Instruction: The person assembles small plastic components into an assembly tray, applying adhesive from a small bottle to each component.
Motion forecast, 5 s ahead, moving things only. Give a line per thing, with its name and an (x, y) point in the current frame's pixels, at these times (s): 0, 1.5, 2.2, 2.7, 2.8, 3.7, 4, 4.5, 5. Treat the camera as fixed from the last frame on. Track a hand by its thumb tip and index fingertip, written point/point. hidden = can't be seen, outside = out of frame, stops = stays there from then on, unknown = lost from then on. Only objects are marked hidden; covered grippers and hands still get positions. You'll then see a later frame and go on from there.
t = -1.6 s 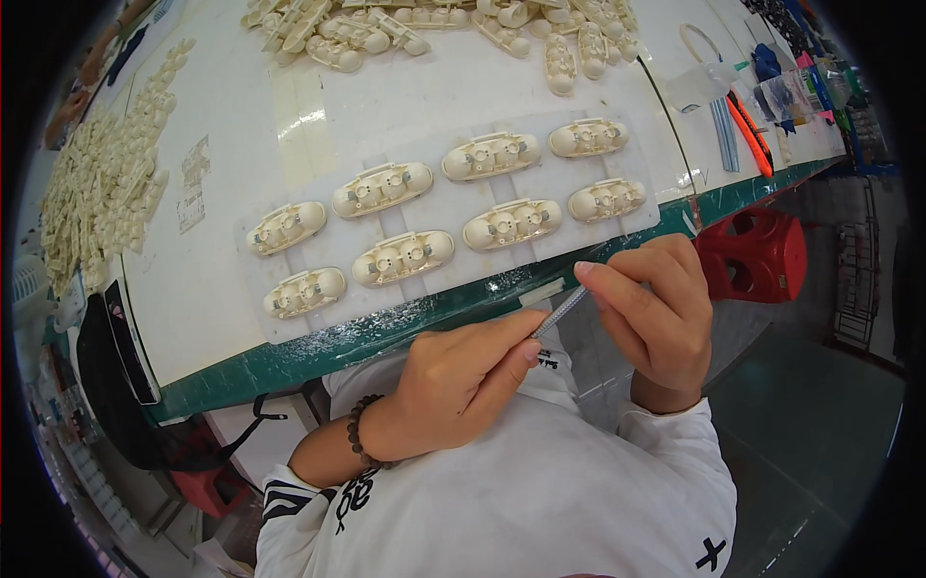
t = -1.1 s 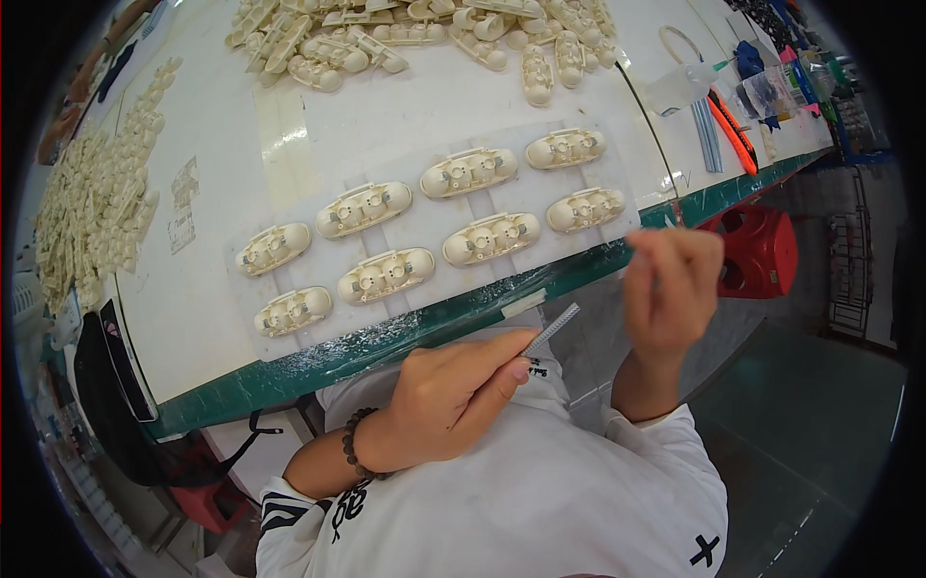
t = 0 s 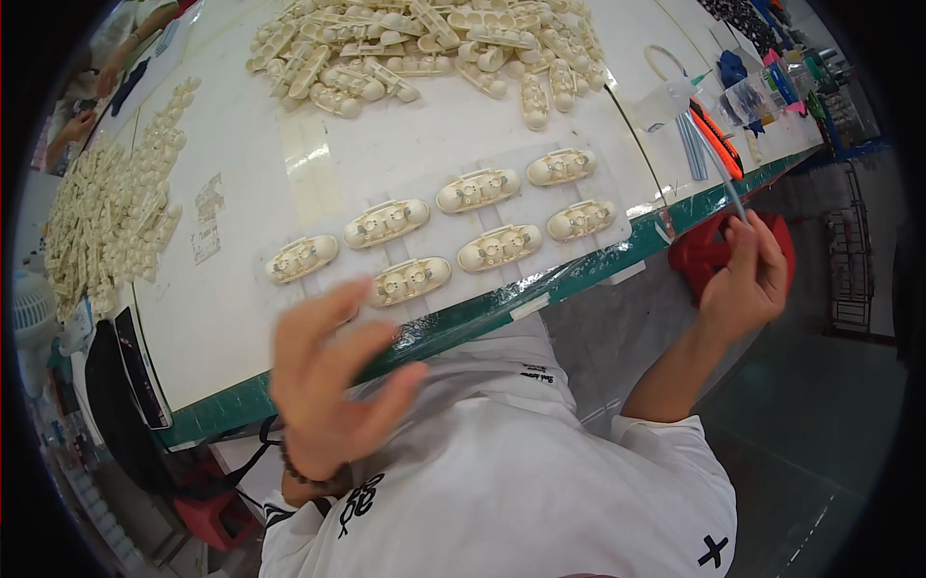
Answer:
cream plastic shell with metal inserts: (386, 223) (323, 170) hidden hidden hidden hidden hidden hidden hidden
cream plastic shell with metal inserts: (409, 280) (314, 231) hidden hidden hidden hidden hidden hidden hidden
cream plastic shell with metal inserts: (479, 189) (479, 189) (479, 189) (479, 189) (478, 188) (186, 260) hidden hidden hidden
cream plastic shell with metal inserts: (499, 247) (499, 247) (499, 247) (499, 247) (499, 246) (194, 275) hidden hidden hidden
cream plastic shell with metal inserts: (560, 166) (560, 166) (560, 166) (560, 166) (555, 169) (260, 165) hidden hidden hidden
cream plastic shell with metal inserts: (580, 220) (580, 220) (580, 220) (580, 220) (573, 223) (271, 189) hidden hidden hidden
left hand: (411, 363)/(383, 321) (183, 263)/(166, 257) (179, 267)/(160, 247) (459, 291)/(453, 241) (500, 266)/(487, 224) (209, 280)/(190, 283) (195, 243)/(153, 220) (154, 174)/(131, 178) (133, 251)/(88, 242)
right hand: (743, 227)/(751, 220) (382, 213)/(343, 180) (250, 105)/(209, 111) (596, 232)/(578, 192) (595, 234)/(576, 196) (329, 178)/(306, 154) (203, 224)/(165, 182) (155, 174)/(152, 134) (145, 166)/(112, 131)

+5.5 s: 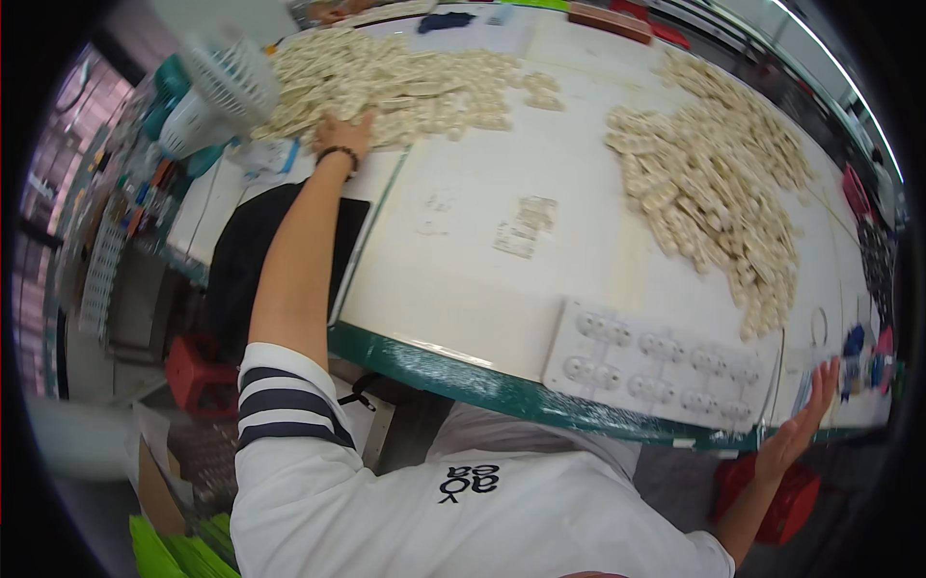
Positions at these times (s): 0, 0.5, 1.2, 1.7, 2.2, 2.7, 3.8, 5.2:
cream oval plastic shell: hidden hidden (643, 218) (590, 247) (578, 254) (569, 251) (577, 255) (606, 326)
cream oval plastic shell: hidden hidden hidden hidden (657, 246) (624, 266) (641, 280) (662, 344)
left hand: (373, 113)/(320, 109) (634, 211)/(636, 164) (638, 239)/(642, 205) (582, 241)/(578, 235) (566, 261)/(580, 239) (552, 254)/(559, 234) (577, 269)/(585, 243) (570, 238)/(601, 232)
right hand: (793, 424)/(822, 365) (744, 388)/(765, 356) (689, 289)/(694, 256) (656, 247)/(652, 210) (653, 224)/(665, 208) (651, 262)/(649, 245) (645, 294)/(630, 268) (620, 250)/(620, 223)

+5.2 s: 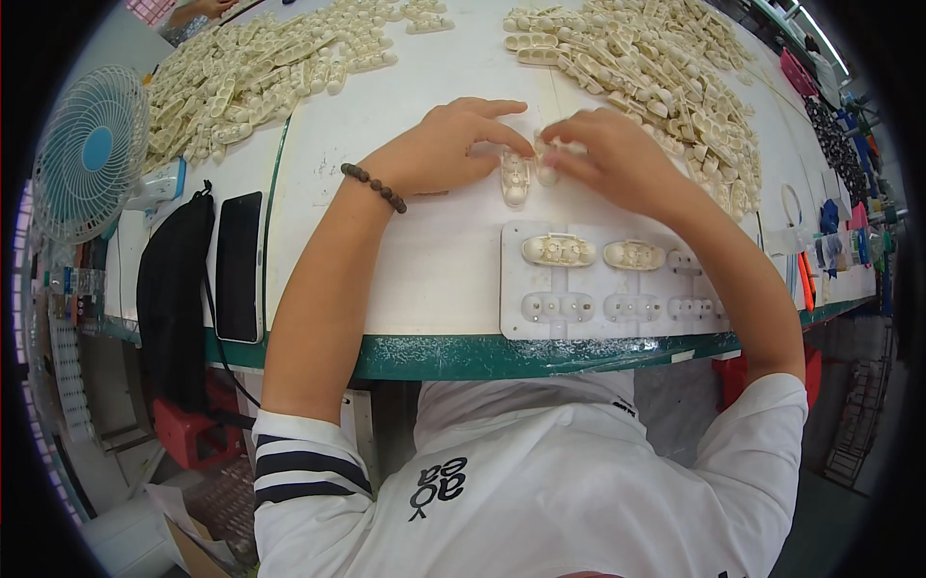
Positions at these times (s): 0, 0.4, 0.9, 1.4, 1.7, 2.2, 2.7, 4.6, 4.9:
cream oval plastic shell: (515, 175) (481, 180) (558, 300) stops
cream oval plastic shell: (547, 159) (549, 159) (635, 299) (630, 306) stops
cream oval plastic shell: hidden hidden (610, 149) (595, 136) (569, 151) (566, 145) (692, 294) (694, 306) (694, 306)
cream oval plastic shell: hidden hidden hidden (635, 156) (625, 157) (626, 176) (742, 301) (734, 306) (734, 306)
cream oval plastic shell: hidden hidden hidden hidden hidden hidden hidden (651, 194) (692, 258)
left hand: (493, 158)/(527, 142) (459, 191)/(456, 167) (528, 313)/(527, 289) (572, 149)/(594, 135) (547, 164)/(578, 148) (562, 155)/(568, 116) (669, 303)/(679, 274) (643, 209)/(641, 188) (676, 269)/(673, 247)
right hand: (554, 157)/(547, 128) (532, 171)/(536, 146) (661, 310)/(650, 294) (665, 214)/(655, 185) (633, 178)/(623, 130) (641, 182)/(634, 133) (743, 316)/(743, 289) (729, 260)/(730, 233) (734, 278)/(737, 248)

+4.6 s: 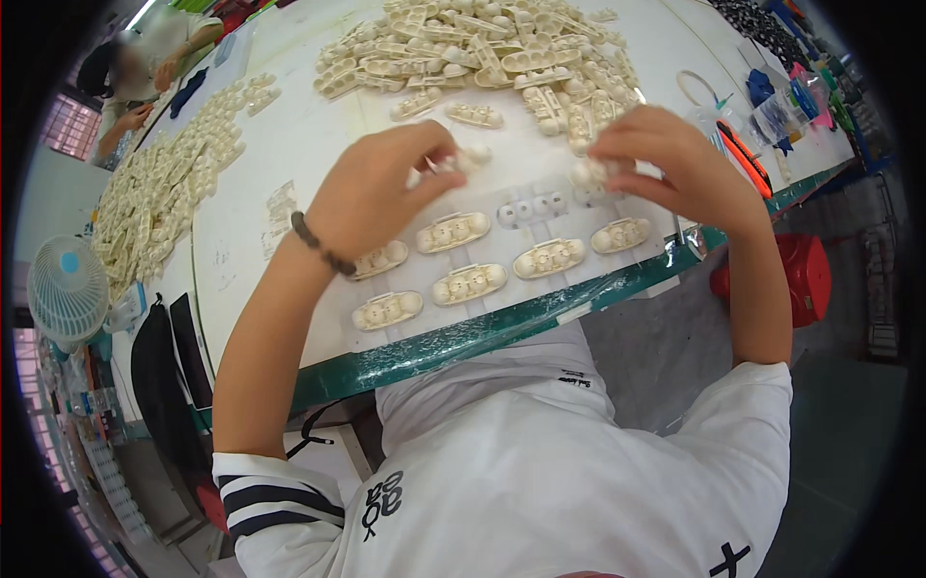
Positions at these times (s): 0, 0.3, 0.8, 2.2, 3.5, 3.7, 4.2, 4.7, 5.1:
thin strip of metal pieces: hidden hidden (671, 169) (302, 211) (321, 208) (319, 211) (318, 210) (314, 211) (310, 215)
glue bottle with green needle tip: (700, 121) (700, 121) (700, 121) (713, 124) (447, 239) (445, 241) (484, 253) (513, 266) (542, 240)
cream oval plastic shell: (460, 160) (548, 203) (548, 204) (535, 207) stops
cream oval plastic shell: (598, 172) (608, 189) stops
left hand: (461, 179)/(453, 159) (535, 221)/(522, 200) (530, 213)/(537, 201) (310, 208)/(302, 215) (322, 214)/(314, 218) stops
right hand: (606, 184)/(590, 153) (631, 200)/(617, 165) (681, 198)/(686, 193) (724, 117)/(688, 111) (433, 241)/(462, 204) (433, 243)/(463, 205) (476, 262)/(514, 206) (506, 272)/(527, 218) (536, 241)/(568, 203)

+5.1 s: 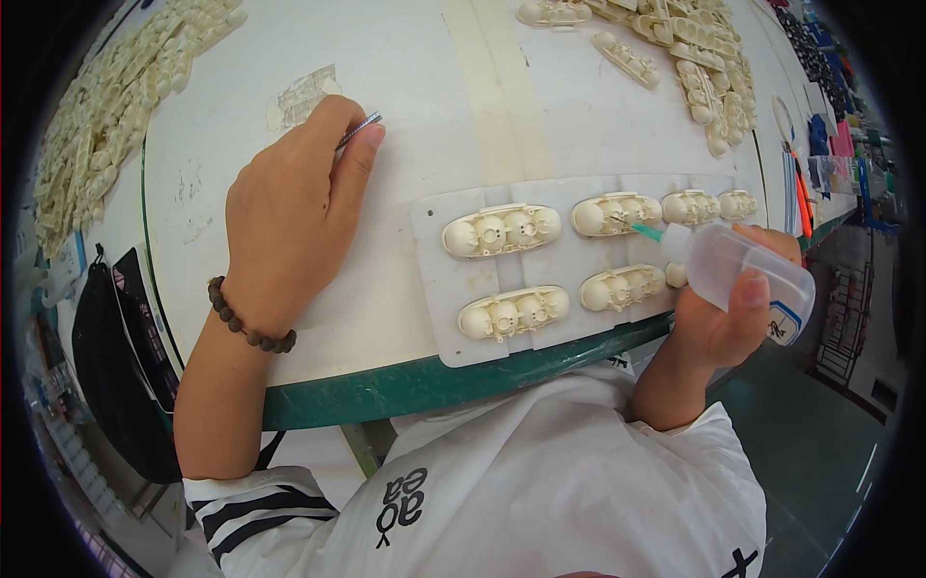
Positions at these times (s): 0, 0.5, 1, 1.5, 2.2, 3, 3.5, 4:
thin strip of metal pieces: (357, 130) (359, 129) (353, 131) (345, 134) (338, 137) (329, 143) (325, 138) (324, 138)
glue bottle with green needle tip: (738, 275) (745, 279) (753, 277) (783, 285) (769, 269) (778, 279) (789, 282) (787, 278)
left hand: (374, 133)/(351, 140) (372, 134)/(352, 139) (368, 134)/(352, 137) (363, 131)/(347, 136) (362, 131)/(344, 134) (353, 134)/(341, 132) (344, 134)/(334, 133) (345, 133)/(330, 132)
right hand: (752, 287)/(744, 230) (748, 283)/(748, 231) (750, 273)/(762, 238) (795, 290)/(785, 255) (779, 266)/(770, 238) (784, 268)/(784, 247) (798, 278)/(791, 261) (797, 269)/(790, 256)

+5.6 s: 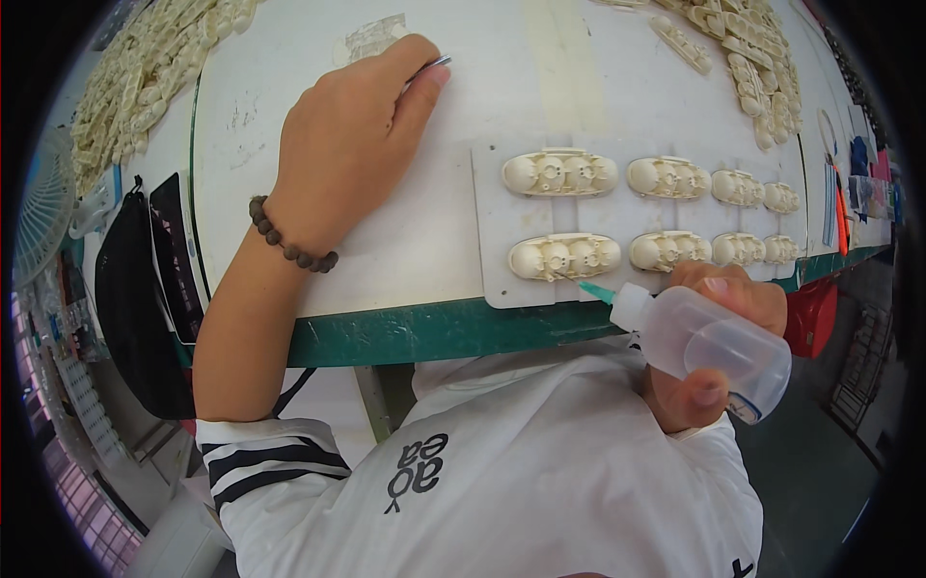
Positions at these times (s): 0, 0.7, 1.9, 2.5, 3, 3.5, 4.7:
thin strip of metal pieces: (428, 69) (441, 64) (420, 70) (414, 70) (406, 73) (401, 74) (384, 76)
glue bottle with green needle tip: (708, 345) (696, 335) (767, 342) (762, 340) (779, 342) (798, 351) (805, 340)
left hand: (439, 75)/(425, 76) (444, 73)/(432, 76) (432, 78)/(421, 75) (431, 75)/(416, 74) (425, 70)/(411, 71) (420, 74)/(409, 68) (409, 71)/(392, 73)
right hand: (670, 421)/(720, 281) (664, 374)/(713, 251) (775, 362)/(781, 286) (766, 348)/(766, 285) (784, 345)/(788, 307) (808, 361)/(805, 314) (813, 342)/(815, 314)

